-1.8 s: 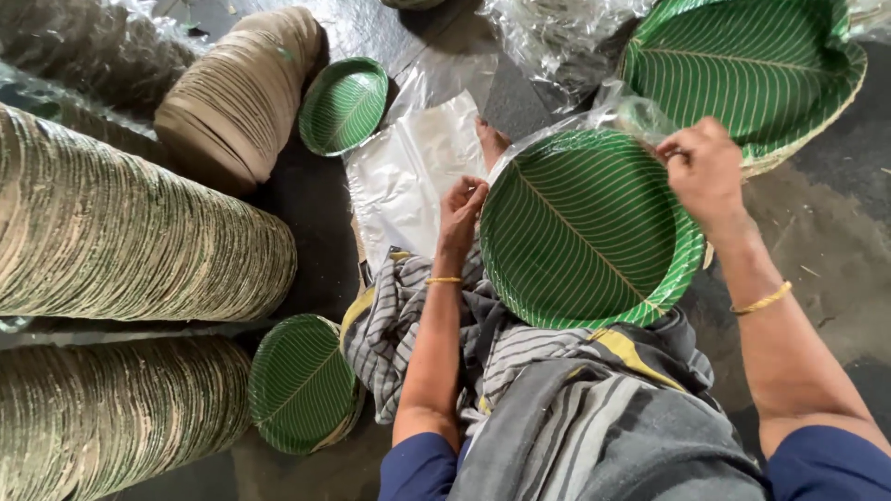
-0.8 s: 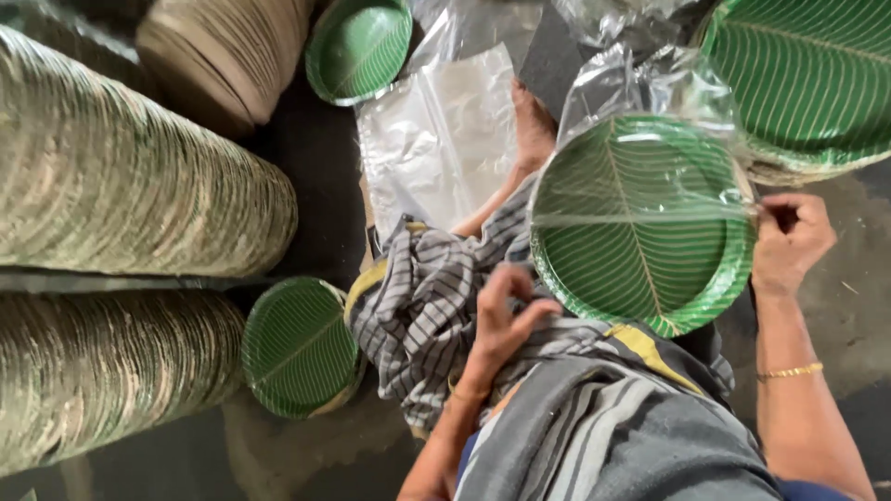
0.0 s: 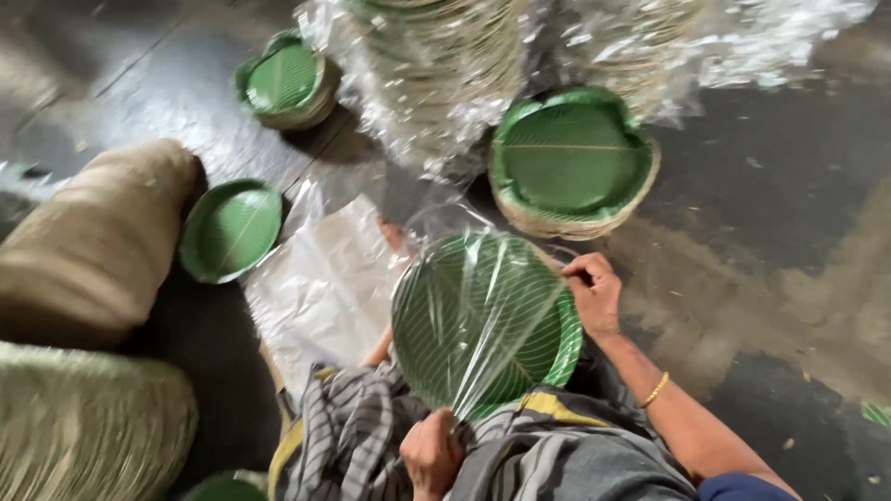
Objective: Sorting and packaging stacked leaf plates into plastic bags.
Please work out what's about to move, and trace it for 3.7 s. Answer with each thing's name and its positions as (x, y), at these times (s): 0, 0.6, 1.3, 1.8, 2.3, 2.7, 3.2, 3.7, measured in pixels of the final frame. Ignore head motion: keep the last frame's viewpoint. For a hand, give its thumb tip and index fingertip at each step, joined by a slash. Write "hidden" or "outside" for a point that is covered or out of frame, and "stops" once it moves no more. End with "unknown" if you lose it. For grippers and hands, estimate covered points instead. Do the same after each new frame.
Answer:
stack of green leaf plates: (486, 324) (440, 368) (392, 416) (373, 478) (392, 460) (384, 464) (407, 430) (398, 452)
clear plastic bag: (480, 292) (360, 369) (385, 439) (361, 486) outside (365, 486) (368, 480) (359, 470)
left hand: (439, 418)/(439, 405) (252, 454)/(249, 449) outside outside outside outside outside outside

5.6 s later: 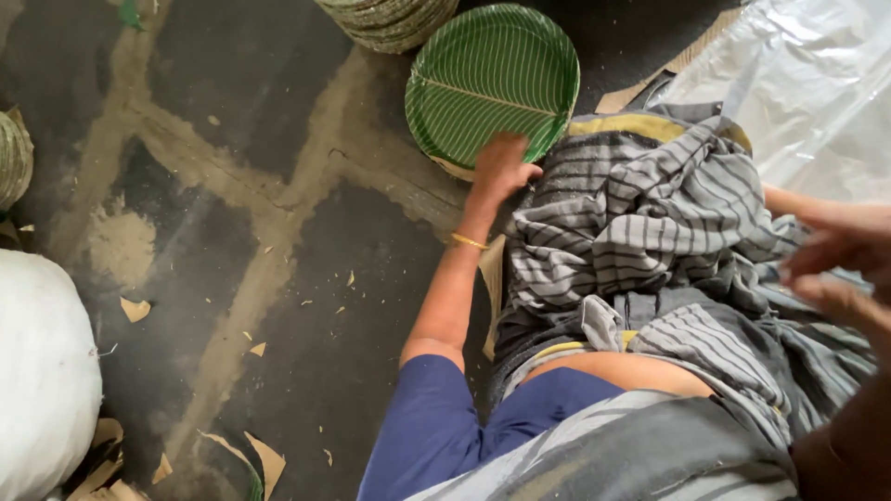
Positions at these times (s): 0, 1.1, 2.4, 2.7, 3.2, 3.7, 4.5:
small bunch of green leaf plates: (491, 88) outside (837, 264) (884, 267) (855, 285) outside hidden
left hand: (537, 168)/(522, 153) (852, 319)/(874, 309) (749, 133)/(797, 120) outside outside outside outside
right hand: (795, 302)/(796, 231) outside (817, 368)/(855, 320) (836, 355)/outside (828, 347)/(881, 317) (888, 433)/outside outside

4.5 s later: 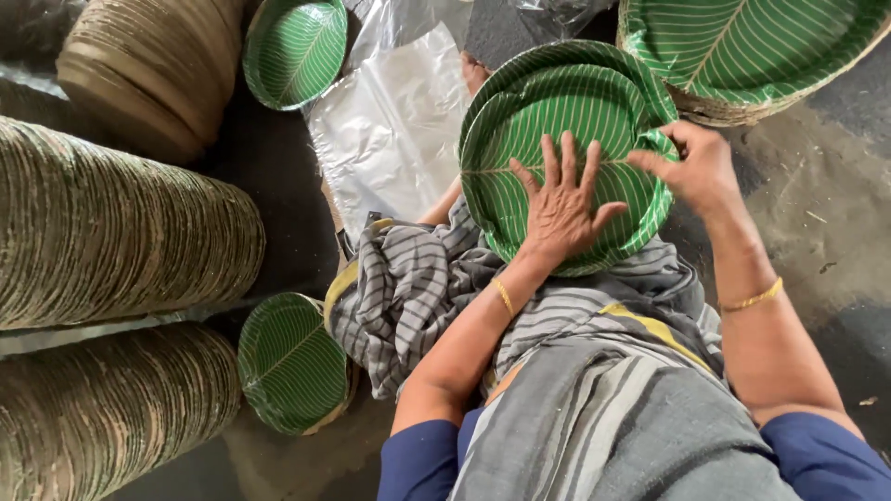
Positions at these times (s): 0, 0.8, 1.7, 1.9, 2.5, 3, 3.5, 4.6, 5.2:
bunch of large green leaf plates: (568, 157) (545, 146) (529, 180) (538, 174) (548, 163) (551, 148) (543, 152) (535, 148) (537, 141)
left hand: (622, 208)/(589, 145) (605, 172)/(578, 117) (576, 101)/(581, 88) (586, 99)/(590, 85) (620, 193)/(584, 136) (623, 198)/(594, 139) (618, 195)/(582, 135) (611, 173)/(567, 124) (615, 175)/(569, 122)
right hand: (633, 160)/(649, 144) (612, 142)/(639, 99) (592, 200)/(618, 146) (595, 187)/(622, 148) (628, 131)/(657, 115) (628, 132)/(645, 114) (630, 122)/(646, 133) (614, 157)/(644, 133) (618, 146)/(635, 128)

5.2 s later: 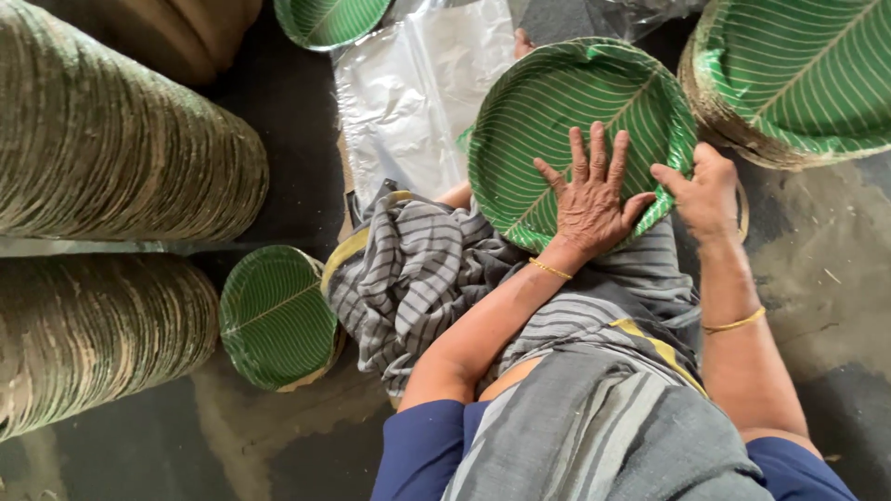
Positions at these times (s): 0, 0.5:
left hand: (652, 195)/(616, 132) (645, 213)/(631, 151)
right hand: (660, 166)/(681, 150) (681, 152)/(698, 152)

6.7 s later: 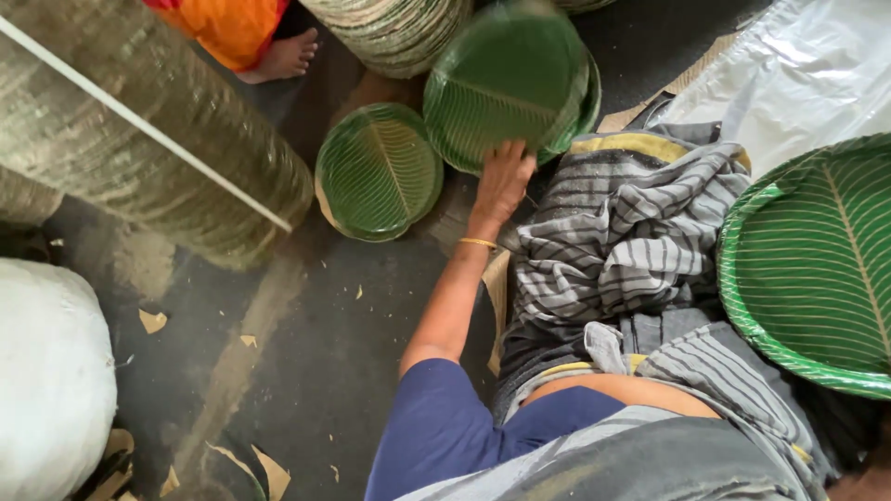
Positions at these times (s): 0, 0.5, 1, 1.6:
bunch of large green leaf plates: (828, 264) (828, 264) (874, 290) hidden
few green leaf plates: (505, 86) (501, 91) (656, 83) outside
left hand: (525, 168)/(529, 161) (516, 154)/(516, 152) (576, 164)/(579, 165) (823, 441)/(855, 436)

